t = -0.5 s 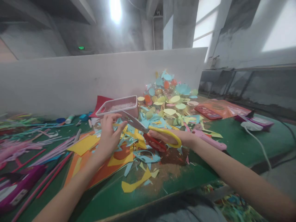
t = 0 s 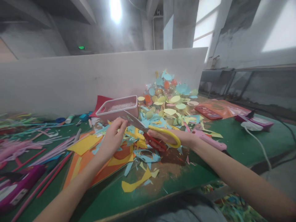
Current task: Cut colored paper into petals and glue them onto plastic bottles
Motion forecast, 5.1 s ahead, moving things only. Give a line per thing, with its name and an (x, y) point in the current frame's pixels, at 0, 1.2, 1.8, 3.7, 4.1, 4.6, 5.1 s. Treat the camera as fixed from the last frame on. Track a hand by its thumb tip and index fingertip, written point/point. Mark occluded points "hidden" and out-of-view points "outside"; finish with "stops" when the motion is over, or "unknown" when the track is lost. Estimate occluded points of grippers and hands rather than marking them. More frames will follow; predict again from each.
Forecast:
red and yellow scissors: (151, 133) (149, 133) (150, 131) (150, 134) (150, 134) (151, 130) (158, 117)
bunch of yellow and blue paper scraps: (133, 137) (133, 137) (133, 137) (133, 137) (133, 137) (133, 137) (129, 132)
left hand: (127, 121)/(127, 129) (128, 122)/(123, 131) (119, 122)/(114, 131) unknown
right hand: (147, 133)/(153, 149) (145, 135)/(155, 148) (145, 129)/(154, 146) (145, 137)/(153, 145) (145, 137)/(154, 146) (147, 130)/(153, 144) (154, 108)/(154, 125)

